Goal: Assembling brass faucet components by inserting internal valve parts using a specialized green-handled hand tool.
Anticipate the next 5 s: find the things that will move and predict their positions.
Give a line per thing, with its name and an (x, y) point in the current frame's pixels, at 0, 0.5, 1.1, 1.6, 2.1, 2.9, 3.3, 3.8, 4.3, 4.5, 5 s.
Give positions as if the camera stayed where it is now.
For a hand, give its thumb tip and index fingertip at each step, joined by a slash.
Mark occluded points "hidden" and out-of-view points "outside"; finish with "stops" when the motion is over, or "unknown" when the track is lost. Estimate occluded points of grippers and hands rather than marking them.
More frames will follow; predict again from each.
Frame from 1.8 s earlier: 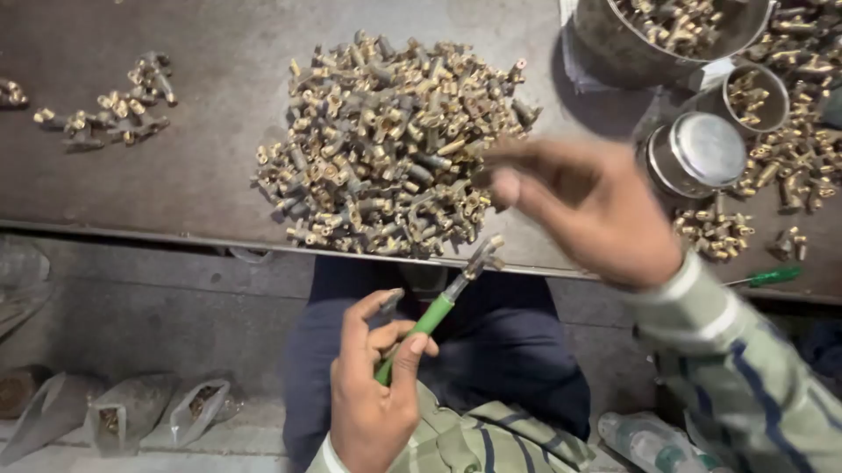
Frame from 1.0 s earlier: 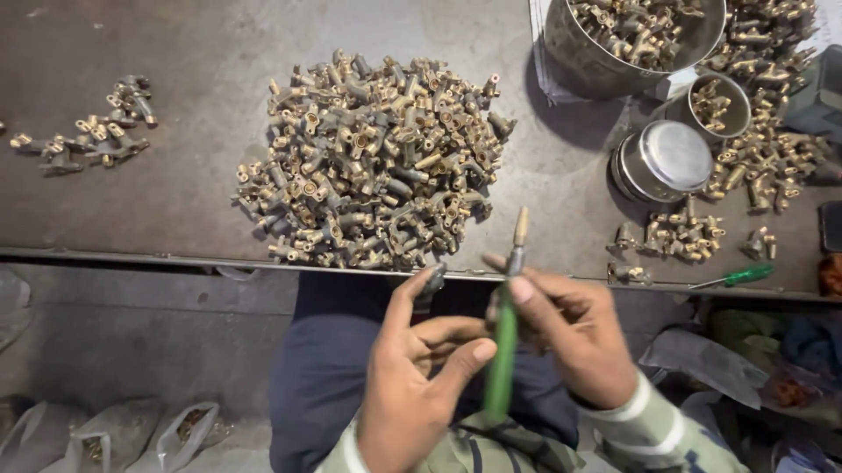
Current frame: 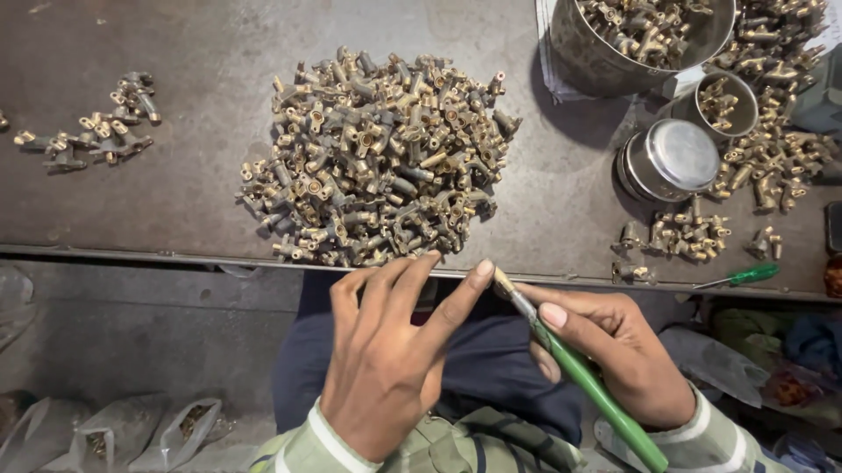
green-handled hand tool: (581, 372) (529, 326) (468, 310) (444, 320) (441, 316) (435, 314) (449, 319) (452, 331) (450, 316) (452, 327) (446, 316)
brass valve body: hidden hidden (547, 250) (513, 276) (519, 274) (508, 255) (528, 272) (522, 265) (517, 258) (556, 227) (518, 273)
left hand: (434, 334)/(483, 262) (488, 354)/(442, 263) (434, 334)/(436, 309) (406, 344)/(404, 306) (408, 347)/(426, 321) (407, 332)/(400, 306) (424, 329)/(415, 289) (424, 347)/(429, 327) (447, 331)/(434, 292) (443, 338)/(432, 305) (428, 331)/(420, 313)
right hand: (553, 317)/(511, 291) (532, 282)/(497, 264) (579, 225)/(548, 225) (537, 256)/(516, 244) (539, 250)/(518, 262) (534, 260)/(509, 242) (543, 244)/(524, 218) (541, 258)/(522, 247) (547, 246)/(530, 242) (576, 224)/(552, 234) (554, 238)/(520, 240)

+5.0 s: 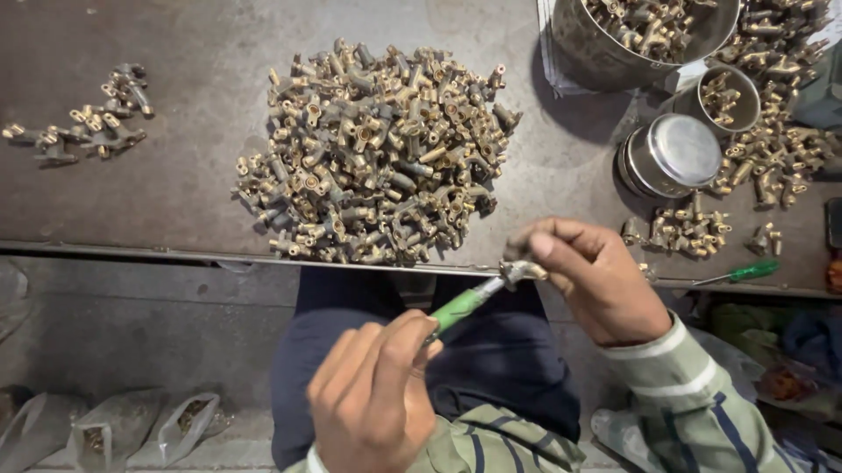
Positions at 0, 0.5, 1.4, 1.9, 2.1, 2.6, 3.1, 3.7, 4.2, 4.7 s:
green-handled hand tool: (446, 317) (412, 324) (399, 323) (474, 301) (450, 321) (414, 356) (427, 324) (530, 337) (574, 383) (554, 369)
brass valve body: (518, 272) (560, 215) hidden hidden hidden hidden hidden hidden hidden hidden
brass valve body: hidden hidden (536, 138) (536, 258) (517, 283) (476, 297) (479, 266) hidden hidden (565, 326)
left hand: (427, 332)/(419, 314) (411, 333)/(386, 292) (398, 334)/(373, 297) (454, 334)/(474, 287) (456, 348)/(470, 306) (416, 365)/(405, 322) (424, 337)/(410, 304) (455, 348)/(436, 275) (480, 357)/(483, 269) (459, 354)/(461, 279)
right hand: (555, 236)/(520, 238) (590, 196)/(579, 193) (545, 132)/(548, 119) (548, 250)/(535, 240) (502, 265)/(497, 277) (453, 292)/(461, 302) (494, 257)/(483, 239) (530, 300)/(508, 282) (532, 332)/(505, 298) (517, 324)/(494, 286)

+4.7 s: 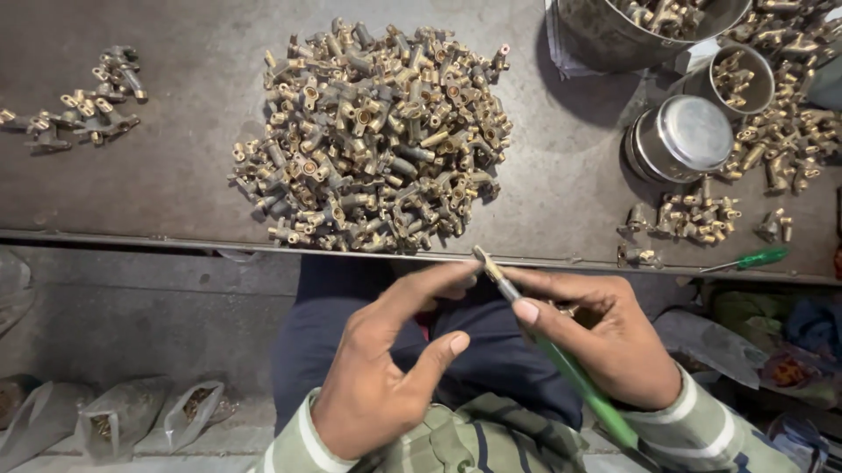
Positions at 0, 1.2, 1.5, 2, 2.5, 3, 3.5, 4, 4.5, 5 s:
green-handled hand tool: (559, 355) (450, 300) (454, 296) (456, 316) (466, 312) (442, 312) (477, 335) (443, 326) (448, 316) (421, 313)
brass valve body: (571, 311) (525, 246) (526, 248) (524, 249) (573, 212) (523, 259) (559, 271) (511, 278) hidden hidden
left hand: (462, 339)/(464, 263) (426, 317)/(420, 282) (438, 317)/(429, 287) (447, 326)/(437, 296) (459, 321)/(441, 287) (436, 316)/(423, 288) (462, 334)/(461, 295) (433, 329)/(425, 287) (434, 321)/(427, 274) (410, 322)/(393, 279)
right hand: (521, 310)/(498, 272) (549, 242)/(531, 222) (550, 242)/(531, 228) (544, 241)/(529, 231) (598, 209)/(571, 206) (535, 260)/(521, 251) (587, 260)/(570, 238) (529, 279)/(513, 260) outside (510, 199)/(512, 183)

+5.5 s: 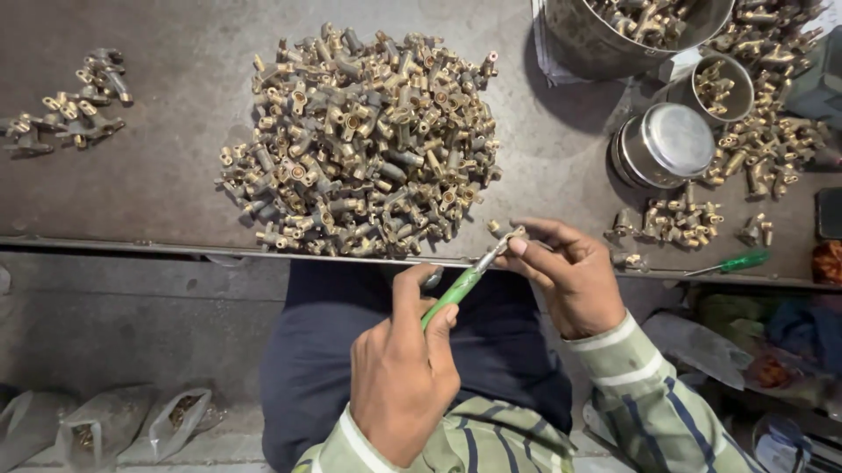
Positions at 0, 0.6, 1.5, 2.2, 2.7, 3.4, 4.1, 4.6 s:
green-handled hand tool: (447, 301) (434, 318) (431, 319) (553, 347) (570, 364) (435, 305) (439, 309) (421, 300)
brass valve body: (508, 236) (484, 257) (477, 260) hidden hidden (502, 279) (509, 264) (492, 249)
left hand: (446, 311)/(431, 269) (419, 320)/(415, 294) (428, 320)/(407, 285) (455, 346)/(438, 270) (461, 336)/(469, 269) (420, 324)/(402, 290) (422, 322)/(410, 289) (400, 319)/(398, 281)
right hand: (524, 245)/(514, 217) (494, 283)/(500, 275) (482, 267)/(473, 237) (532, 303)/(508, 271) (544, 309)/(508, 282) (507, 269)/(483, 251) (536, 254)/(506, 237) (513, 251)/(499, 241)

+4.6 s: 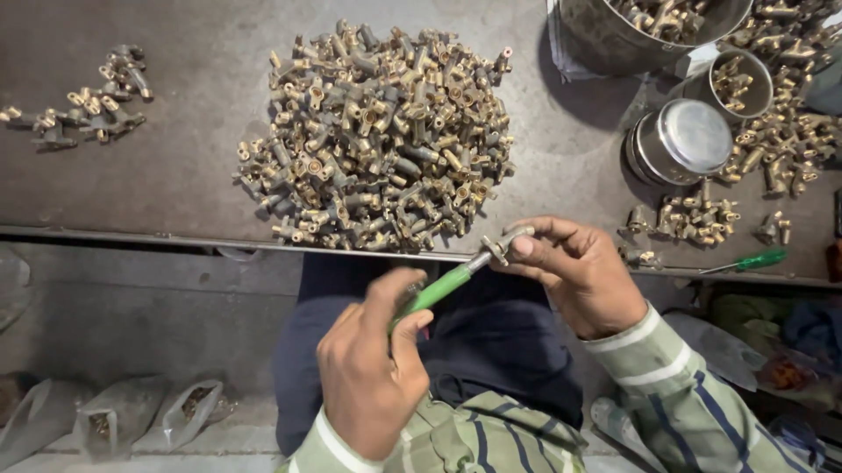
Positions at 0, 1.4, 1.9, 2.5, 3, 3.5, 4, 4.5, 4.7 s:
green-handled hand tool: (434, 293) (460, 309) (453, 294) (459, 317) (444, 299) (422, 315) (472, 251) (413, 291) (457, 289)
brass valve body: (504, 244) (526, 249) (520, 245) (539, 256) (513, 255) (489, 283) hidden hidden hidden
brass valve body: hidden hidden hidden hidden hidden hidden (515, 173) (526, 177) (518, 221)
left hand: (412, 311)/(412, 273) (455, 317)/(445, 283) (439, 318)/(430, 289) (448, 325)/(439, 283) (431, 322)/(420, 296) (412, 319)/(400, 273) (461, 262)/(446, 209) (405, 299)/(385, 260) (450, 303)/(438, 257)
right hand: (525, 247)/(511, 237) (550, 234)/(537, 228) (558, 221)/(523, 217) (561, 260)/(543, 241) (545, 245)/(524, 231) (586, 210)/(557, 203) (526, 171)/(524, 158) (533, 189)/(543, 165) (527, 234)/(531, 207)

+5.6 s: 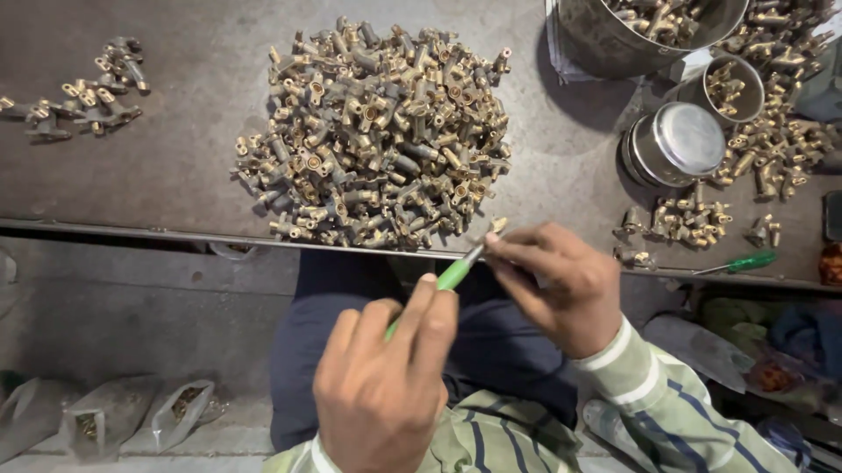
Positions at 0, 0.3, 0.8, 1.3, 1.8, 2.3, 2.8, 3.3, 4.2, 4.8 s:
green-handled hand tool: (437, 288) (407, 319) (428, 307) (403, 305) (460, 316) (575, 352) (579, 364) (532, 321) (443, 295) (455, 310)
brass valve body: (493, 234) (465, 258) (485, 246) (449, 258) (536, 276) hidden hidden hidden (521, 247) (526, 254)
left hand: (427, 318)/(438, 280) (401, 334)/(384, 303) (425, 319)/(398, 277) (398, 316)/(376, 287) (441, 309)/(441, 272) (465, 335)/(462, 260) (456, 330)/(480, 257) (492, 342)/(439, 246) (427, 308)/(416, 274) (431, 323)/(425, 294)
right hand: (497, 263)/(492, 236) (490, 291)/(484, 260) (493, 237)/(485, 217) (520, 227)/(507, 207) (546, 239)/(515, 221) (538, 307)/(517, 266) (540, 313)/(513, 280) (522, 275)/(495, 254) (554, 236)/(520, 225) (547, 250)/(533, 235)

